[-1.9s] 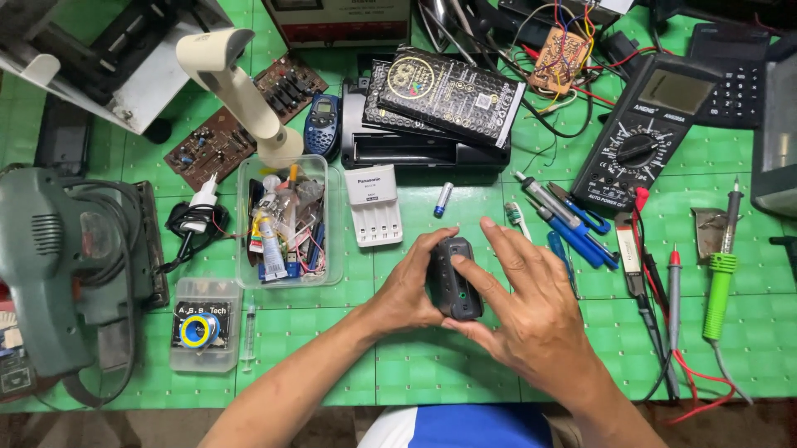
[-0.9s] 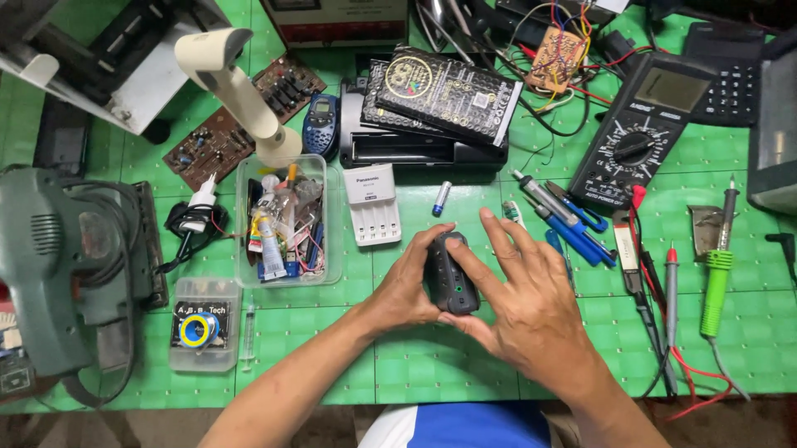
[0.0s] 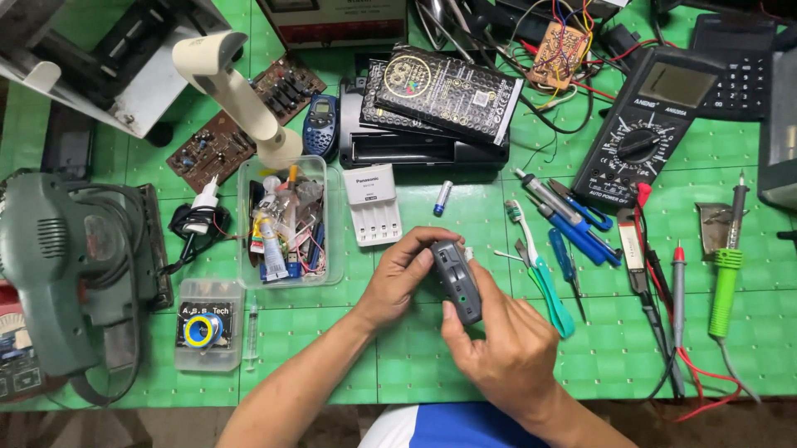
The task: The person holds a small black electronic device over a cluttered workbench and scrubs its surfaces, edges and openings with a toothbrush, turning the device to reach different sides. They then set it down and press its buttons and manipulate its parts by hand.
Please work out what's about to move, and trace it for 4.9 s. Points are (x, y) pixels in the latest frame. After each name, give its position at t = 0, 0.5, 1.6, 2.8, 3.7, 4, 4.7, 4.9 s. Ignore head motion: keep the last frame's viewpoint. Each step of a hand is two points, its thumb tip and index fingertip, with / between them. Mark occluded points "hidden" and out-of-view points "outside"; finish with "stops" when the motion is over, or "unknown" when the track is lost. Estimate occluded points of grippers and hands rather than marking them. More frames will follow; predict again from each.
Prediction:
small black electronic device: (456, 281) (450, 283) (454, 284) (461, 261) (474, 258) (475, 256) stops
left hand: (431, 254)/(453, 239) (428, 253)/(453, 245) (433, 255)/(456, 243) (429, 257)/(461, 193) (477, 300)/(472, 214) (477, 298)/(475, 211) (485, 285)/(472, 204) (482, 275)/(472, 207)
right hand: (451, 301)/(475, 263) (439, 307)/(467, 267) (456, 274)/(455, 262) (470, 239)/(458, 217) (487, 247)/(477, 213) (489, 240)/(478, 210) (477, 227)/(467, 204) (478, 234)/(468, 209)

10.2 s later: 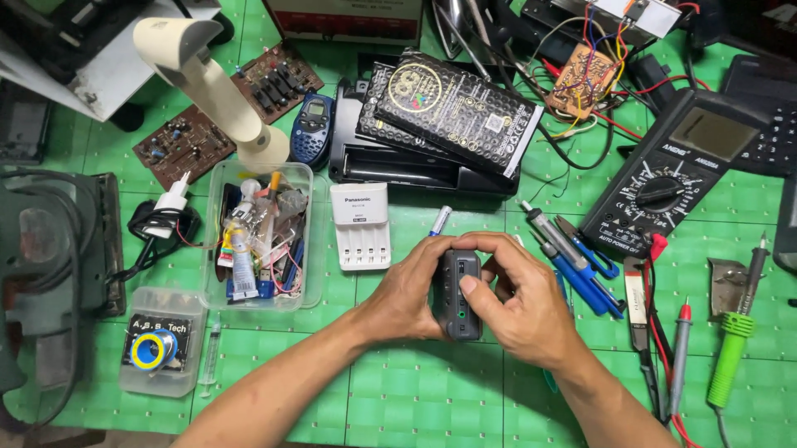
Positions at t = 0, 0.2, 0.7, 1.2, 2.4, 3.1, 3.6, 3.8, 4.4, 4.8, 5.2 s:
small black electronic device: (460, 295) (460, 294) (460, 295) (459, 292) (453, 280) (451, 278) (452, 280) stops
right hand: (468, 277)/(458, 246) (465, 284)/(457, 246) (467, 287)/(458, 248) (479, 276)/(461, 237) (464, 325)/(459, 297) (461, 321)/(449, 299) (464, 326)/(455, 313) (464, 324)/(453, 306) (469, 328)/(453, 315) (461, 329)/(453, 303) (462, 329)/(455, 305)

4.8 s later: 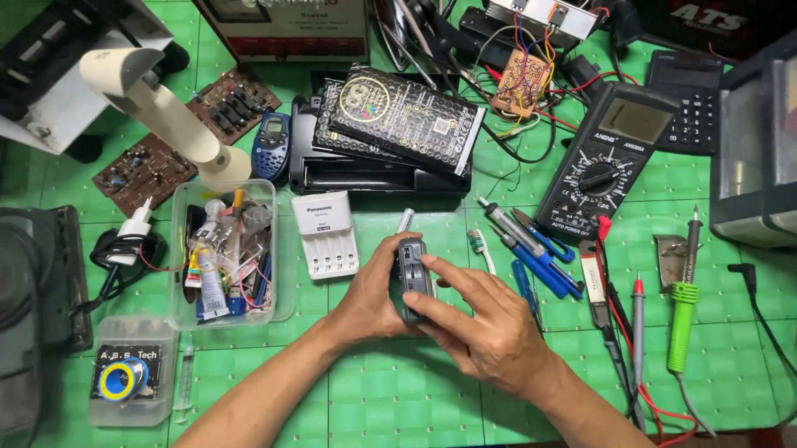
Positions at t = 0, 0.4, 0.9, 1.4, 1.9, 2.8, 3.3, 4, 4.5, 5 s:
small black electronic device: (413, 281) (414, 282) (417, 279) (418, 282) (421, 283) (435, 283) (427, 298) (427, 291) (426, 287) (421, 278)
wooden brush with orange bristles: (237, 204) (237, 204) (237, 204) (237, 204) (237, 204) (237, 204) (237, 214) (238, 230) (283, 181) (529, 265)
left hand: (436, 319)/(418, 238) (437, 322)/(418, 240) (433, 322)/(417, 236) (429, 330)/(415, 241) (433, 332)/(420, 241) (443, 334)/(431, 240) (427, 339)/(422, 258) (429, 337)/(418, 247) (428, 340)/(425, 243) (444, 331)/(421, 234)
right hand: (423, 322)/(411, 297) (424, 322)/(413, 299) (431, 318)/(418, 299) (437, 318)/(423, 299) (438, 317)/(427, 302) (380, 341)/(389, 321) (257, 224)/(203, 211) (247, 200)/(245, 205) (302, 188)/(313, 172) (528, 256)/(526, 228)

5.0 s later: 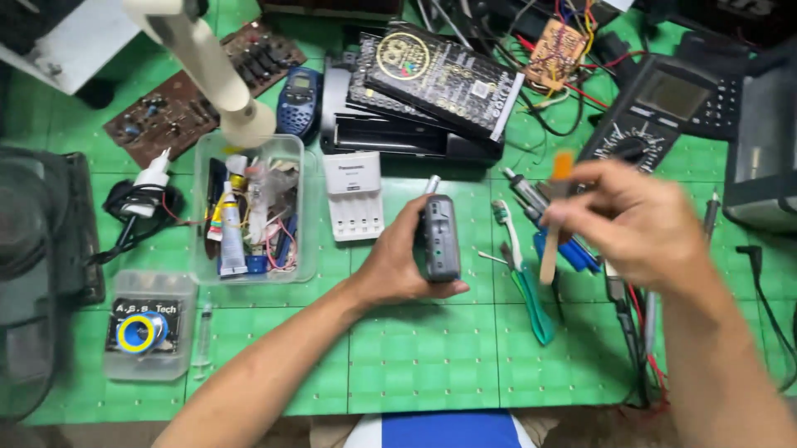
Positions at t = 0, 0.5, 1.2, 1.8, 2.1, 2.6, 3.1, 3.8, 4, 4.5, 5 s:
small black electronic device: (438, 238) (430, 234) (442, 242) (445, 251) (442, 252) (442, 250) (446, 249) (441, 253) (439, 253) (448, 253) (452, 250)
wooden brush with orange bristles: (555, 218) (497, 229) (450, 282) stops
yellow T-7000 glue tube: (218, 220) (218, 220) (218, 220) (218, 220) (241, 226) (281, 236) (281, 239) (256, 229) (249, 226) (231, 220) (225, 210)
left hand: (463, 287)/(438, 195) (453, 283)/(421, 191) (458, 290)/(438, 197) (448, 292)/(448, 221) (440, 296)/(434, 211) (437, 293)/(434, 210) (445, 293)/(438, 201) (437, 295)/(434, 210) (437, 294)/(434, 207) (445, 295)/(438, 209) (447, 299)/(440, 204)
right hand: (550, 212)/(547, 186) (505, 228)/(499, 214) (509, 248)/(502, 213) (243, 196)/(232, 194) (256, 212)/(233, 210) (290, 202)/(269, 205) (303, 219)/(259, 213) (278, 218)/(266, 210) (272, 212)/(269, 205) (259, 181)/(252, 179) (306, 216)/(244, 173)

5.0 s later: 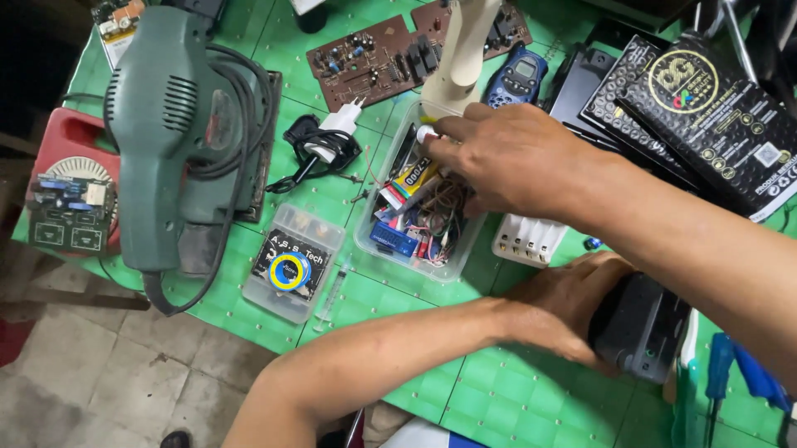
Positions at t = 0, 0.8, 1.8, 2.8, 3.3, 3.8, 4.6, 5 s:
cotton swab: hidden hidden hidden (437, 180) (455, 196) (538, 221) (715, 429) (721, 409)
left hand: (611, 378)/(643, 269) (615, 378)/(649, 266) (611, 375)/(652, 272) (612, 371)/(651, 269) (618, 375)/(647, 271) (622, 375)/(656, 280) (609, 361)/(657, 277) (624, 365)/(666, 280)
right hand: (479, 215)/(439, 149) (440, 170)/(451, 132) (477, 195)/(446, 201) (429, 171)/(435, 189) (447, 184)/(451, 202) (511, 170)/(518, 194) (705, 434)/(717, 428) (724, 411)/(728, 408)

